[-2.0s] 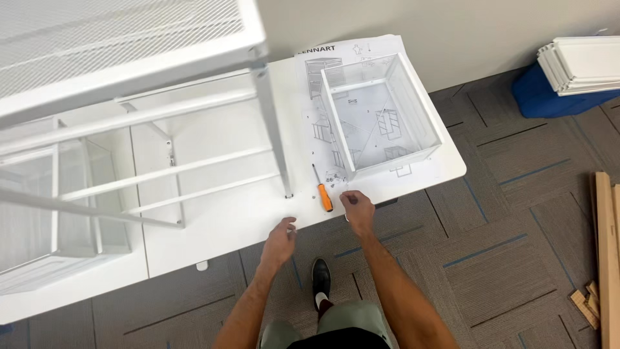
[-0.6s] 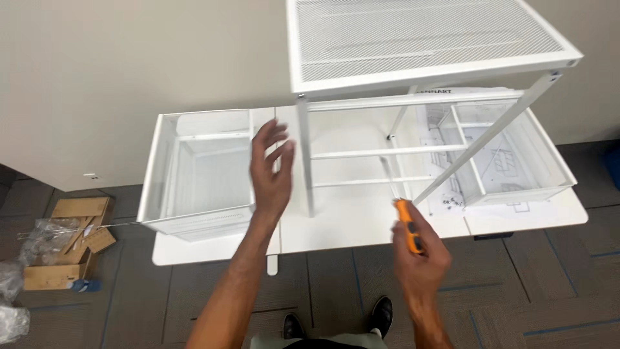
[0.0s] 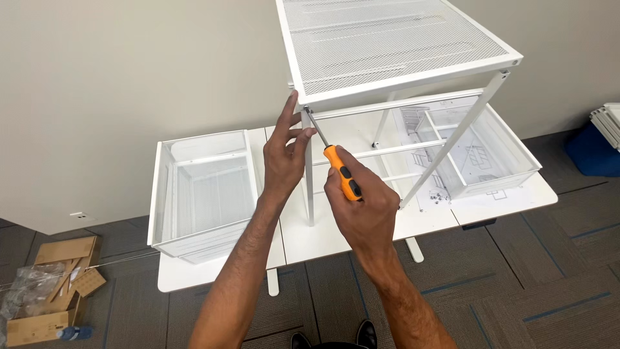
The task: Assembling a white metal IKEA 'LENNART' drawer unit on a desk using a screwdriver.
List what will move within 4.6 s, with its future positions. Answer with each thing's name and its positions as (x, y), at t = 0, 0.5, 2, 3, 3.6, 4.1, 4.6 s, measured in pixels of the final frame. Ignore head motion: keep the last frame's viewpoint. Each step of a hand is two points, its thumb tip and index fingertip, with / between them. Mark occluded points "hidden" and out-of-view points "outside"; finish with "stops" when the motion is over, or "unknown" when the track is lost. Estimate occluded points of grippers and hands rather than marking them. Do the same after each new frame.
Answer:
orange-handled screwdriver: (333, 157) (319, 150) (327, 145) (320, 139) (330, 142) stops
right hand: (335, 173)/(340, 151) (316, 160)/(324, 143) (330, 167)/(315, 140) (315, 162)/(315, 138) (336, 157)/(332, 137) (328, 160)/(333, 136) (338, 152)/(336, 135)

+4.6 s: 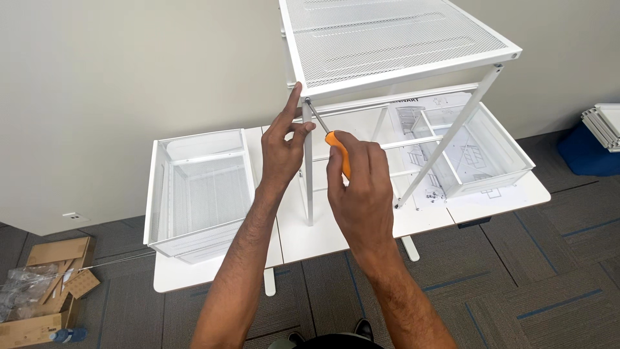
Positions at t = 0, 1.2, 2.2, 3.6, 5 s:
right hand: (339, 150)/(337, 133) (322, 155)/(333, 134) (343, 151)/(341, 133) (338, 153)/(337, 131) (328, 154)/(328, 137)

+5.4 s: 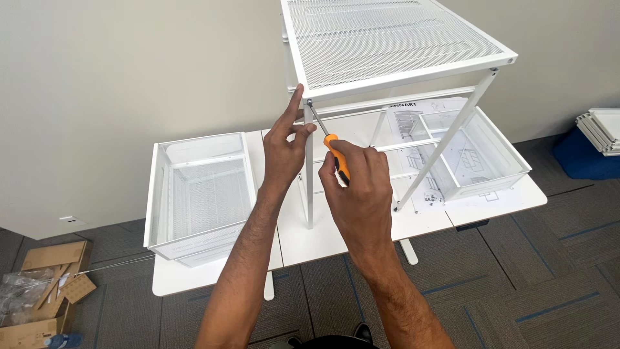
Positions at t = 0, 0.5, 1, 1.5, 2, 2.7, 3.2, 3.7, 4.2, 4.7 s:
orange-handled screwdriver: (330, 142) (331, 139) (328, 143) (332, 141) (329, 141) (331, 140) (333, 141) (336, 144) (347, 156) (386, 226)
small dark screw: (310, 103) (309, 102) (309, 103) (311, 103) (309, 104) (310, 104) (310, 105) (311, 107) (315, 118) (349, 197)
right hand: (332, 157)/(333, 140) (336, 158)/(332, 140) (329, 152)/(334, 136) (337, 161)/(335, 140) (329, 150)/(332, 134) (338, 160)/(334, 141) (338, 160)/(337, 142) (341, 163)/(342, 145) (353, 174)/(355, 155) (390, 235)/(391, 228)

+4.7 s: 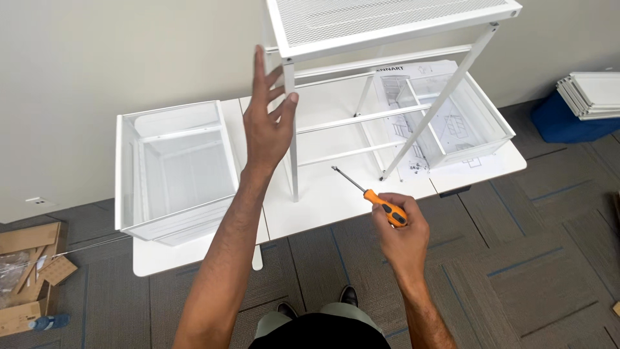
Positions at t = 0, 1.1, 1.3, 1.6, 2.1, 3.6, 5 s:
orange-handled screwdriver: (373, 198) (445, 177) (447, 174) (446, 171) (432, 157) (443, 90) (505, 18)
white mesh top panel: (383, 15) (383, 15) (383, 15) (383, 15) (383, 15) (383, 15) outside
small dark screw: (334, 168) (411, 176) hidden hidden hidden hidden hidden
left hand: (292, 94)/(262, 51) (413, 178)/(414, 172) (404, 174)/(404, 170) (406, 170)/(405, 162) (352, 184)/(351, 192) (330, 149)/(320, 135) outside/(227, 7)
right hand: (377, 207)/(378, 199) (450, 180)/(448, 179) (451, 176)/(449, 176) (453, 173)/(450, 176) (420, 155)/(419, 152) (426, 87)/(425, 81) (456, 18)/(460, 17)

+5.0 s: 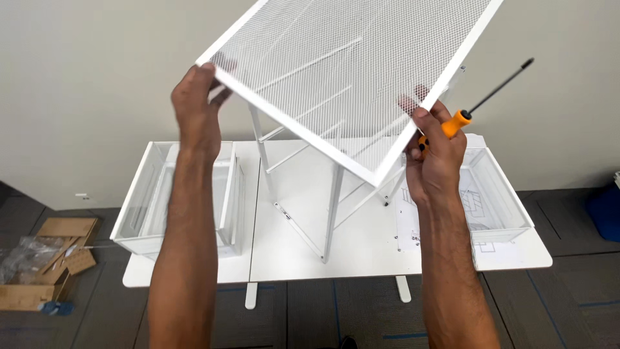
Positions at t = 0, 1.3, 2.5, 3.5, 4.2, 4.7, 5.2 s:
orange-handled screwdriver: (460, 119) (584, 277) (546, 212) (359, 241) (347, 235) (403, 210) (418, 239)
white mesh top panel: (354, 63) (495, 214) (470, 187) stops
white metal drawer unit frame: (334, 155) (334, 155) (334, 155) (334, 155) (331, 153) (336, 163) (337, 171)
left hand: (208, 66)/(214, 82) (458, 242)/(437, 224) (446, 217)/(418, 208) (244, 185)/(237, 177) (260, 155)/(260, 150) (280, 200)/(276, 191) (286, 222)/(269, 205)
right hand: (414, 113)/(419, 112) (564, 272)/(564, 276) (533, 214)/(534, 211) (335, 233)/(345, 218) (339, 227)/(345, 216) (394, 206)/(397, 195) (402, 226)/(402, 220)

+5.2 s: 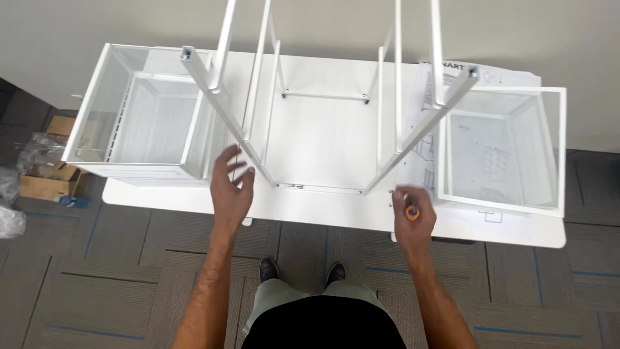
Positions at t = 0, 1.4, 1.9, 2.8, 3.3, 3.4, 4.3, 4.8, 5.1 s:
orange-handled screwdriver: (411, 209) hidden hidden (279, 182) stops
left hand: (253, 169)/(234, 147) (279, 190)/(279, 185) stops
right hand: (396, 191)/(398, 185) (278, 178)/(290, 182) (284, 182)/(292, 185) (286, 184)/(290, 184) (280, 183)/(280, 180) (278, 176)/(283, 183) (276, 182)/(280, 175) (282, 182)/(285, 174) (279, 182)/(283, 182)

